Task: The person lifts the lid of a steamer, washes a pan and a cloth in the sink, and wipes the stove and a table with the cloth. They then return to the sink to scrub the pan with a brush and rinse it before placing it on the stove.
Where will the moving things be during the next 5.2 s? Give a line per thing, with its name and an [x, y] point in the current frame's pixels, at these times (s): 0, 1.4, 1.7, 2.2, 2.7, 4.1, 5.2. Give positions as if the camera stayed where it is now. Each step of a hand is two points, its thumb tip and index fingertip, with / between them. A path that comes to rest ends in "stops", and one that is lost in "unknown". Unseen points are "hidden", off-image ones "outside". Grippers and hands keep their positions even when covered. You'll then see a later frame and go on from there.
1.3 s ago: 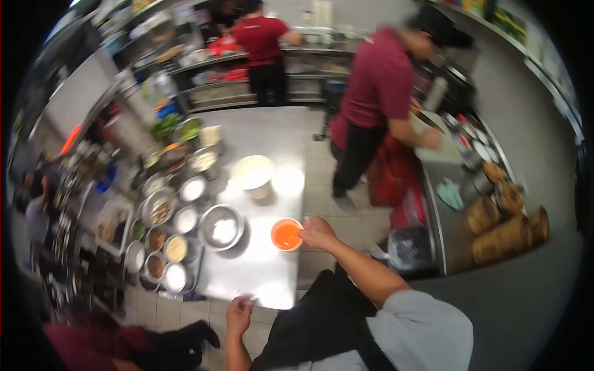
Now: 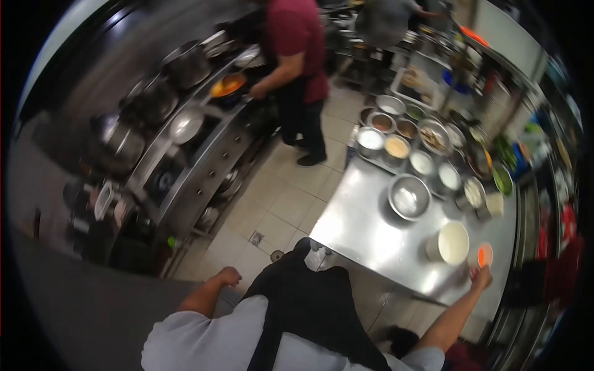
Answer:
small steel bowl: [408, 197] [408, 197] [408, 197] [409, 197] [381, 204] [379, 205] [381, 191]
large white paper tub: [448, 244] [448, 244] [448, 244] [448, 244] [448, 244] [430, 255] [388, 249]
left hand: [242, 275]/[239, 280] [235, 237]/[234, 240] [237, 244]/[236, 245] [238, 215]/[238, 215] [244, 228]/[245, 232] [363, 209]/[358, 219] [253, 252]/[251, 254]
right hand: [487, 261]/[480, 263] [343, 275]/[343, 280] [338, 285]/[339, 290] [396, 212]/[389, 224] [384, 220]/[379, 226] [425, 271]/[427, 270] [385, 274]/[392, 270]

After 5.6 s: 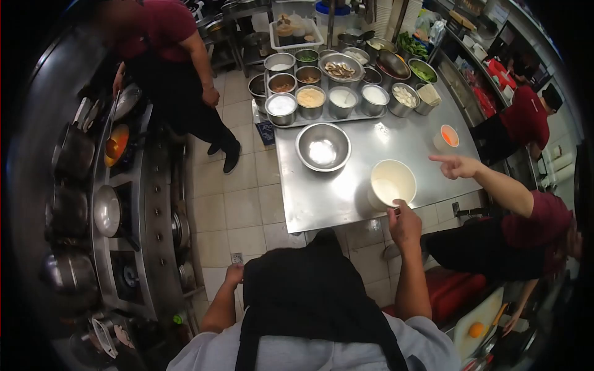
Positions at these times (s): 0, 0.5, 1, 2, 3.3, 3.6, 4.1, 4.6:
left hand: [244, 265]/[244, 266] [211, 288]/[213, 290] [203, 291]/[206, 293] [200, 261]/[202, 261] [194, 252]/[195, 253] [199, 261]/[200, 260] [251, 229]/[252, 225] [344, 235]/[355, 221]
right hand: [389, 210]/[398, 198] [277, 244]/[283, 231] [220, 252]/[221, 241] [253, 231]/[257, 222] [236, 248]/[242, 240] [238, 248]/[244, 240] [303, 266]/[304, 266] [365, 270]/[365, 269]

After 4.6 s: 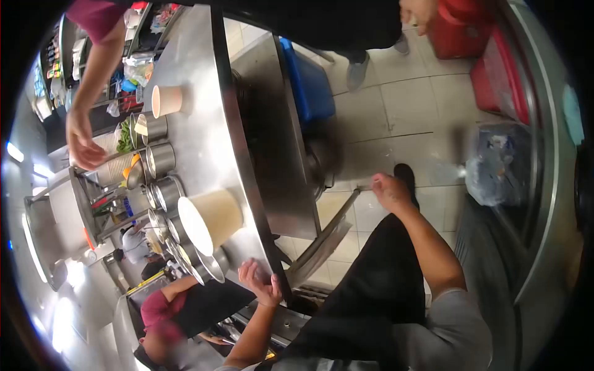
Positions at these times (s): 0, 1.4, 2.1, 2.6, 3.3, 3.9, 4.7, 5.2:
large steel mixing bowl: hidden [285, 90] [411, 176] [288, 305] [195, 343] [180, 339] [254, 350] [245, 319]
left hand: [276, 272]/[255, 261] [269, 273]/[248, 261] [278, 289]/[258, 273] [262, 332]/[258, 297] [207, 351]/[171, 341] [201, 354]/[170, 344] [258, 356]/[241, 361] [258, 339]/[259, 328]
right hand: [372, 190]/[375, 185] [310, 106]/[313, 106] [447, 224]/[444, 215] [297, 347]/[259, 343] outside/[248, 361] [233, 369]/[230, 361] [274, 312]/[278, 304] [213, 273]/[222, 268]

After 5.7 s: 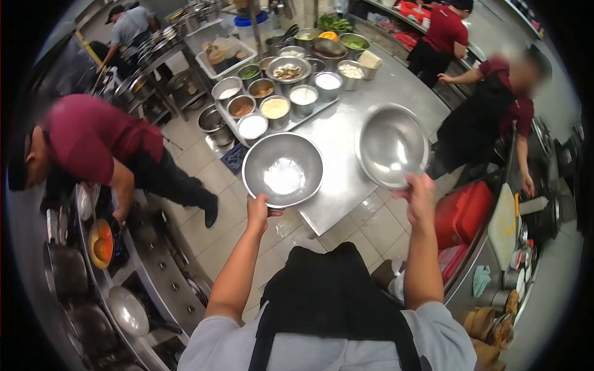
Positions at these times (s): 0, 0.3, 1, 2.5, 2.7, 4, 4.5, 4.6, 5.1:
small steel bowl: [393, 147] [451, 196] [431, 151] [403, 117] stops
large steel mixing bowl: [282, 170] [298, 155] [305, 147] stops
left hand: [266, 194]/[270, 190] [283, 177]/[287, 176] [286, 259]/[287, 262] [254, 329]/[255, 327] [239, 332]/[240, 330] [248, 324]/[249, 322] stops
right hand: [409, 171]/[404, 167] [454, 216]/[450, 213] [440, 166]/[437, 166] [324, 253]/[326, 255] [320, 264]/[323, 266] [312, 281]/[316, 279] stops

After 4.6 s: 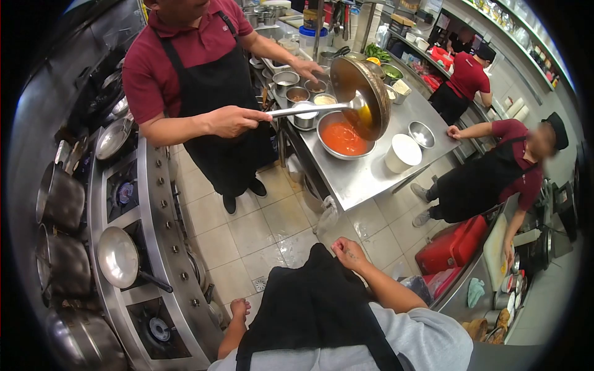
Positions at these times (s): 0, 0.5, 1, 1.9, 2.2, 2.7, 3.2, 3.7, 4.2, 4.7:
left hand: [244, 297]/[245, 296] [243, 296]/[245, 296] [245, 295]/[247, 295] [275, 289]/[277, 292] [280, 286]/[282, 289] [282, 278]/[283, 281] [278, 280]/[280, 284] [280, 276]/[277, 280] [275, 278]/[272, 281] [274, 292]/[270, 295]
right hand: [333, 245]/[337, 246] [336, 247]/[340, 247] [343, 250]/[346, 251] [379, 235]/[379, 236] [386, 230]/[387, 231] [386, 235]/[387, 236] [386, 239]/[387, 240] [392, 240]/[393, 241] [383, 239]/[384, 242] [376, 238]/[378, 242]

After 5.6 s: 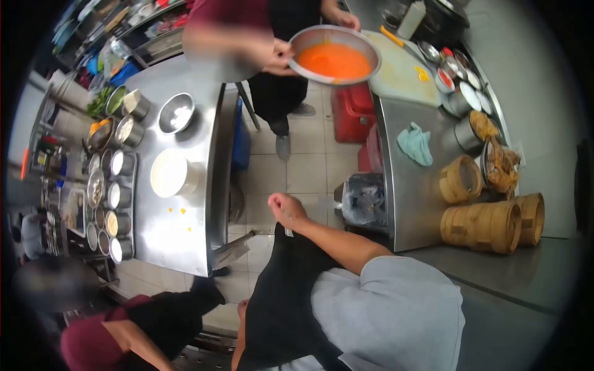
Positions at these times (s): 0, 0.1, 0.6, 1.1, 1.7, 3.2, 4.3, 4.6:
large white paper tub: [174, 173] [174, 173] [174, 173] [174, 173] [174, 173] [174, 173] [162, 301] [198, 334]
teal cloth: [415, 144] [415, 144] [361, 139] [149, 222] [148, 261] [140, 218] [148, 132] [125, 221]
left hand: [247, 295]/[251, 299] [246, 297]/[249, 301] [226, 292]/[228, 295] [234, 296]/[238, 299] [243, 311]/[246, 311] [287, 309]/[293, 307] [166, 319]/[162, 315] [204, 346]/[201, 344]
right hand: [275, 198]/[276, 198] [305, 164]/[307, 163] [361, 141]/[362, 133] [160, 232]/[150, 217] [151, 254]/[148, 241] [149, 234]/[141, 227] [154, 138]/[150, 131] [134, 219]/[126, 216]

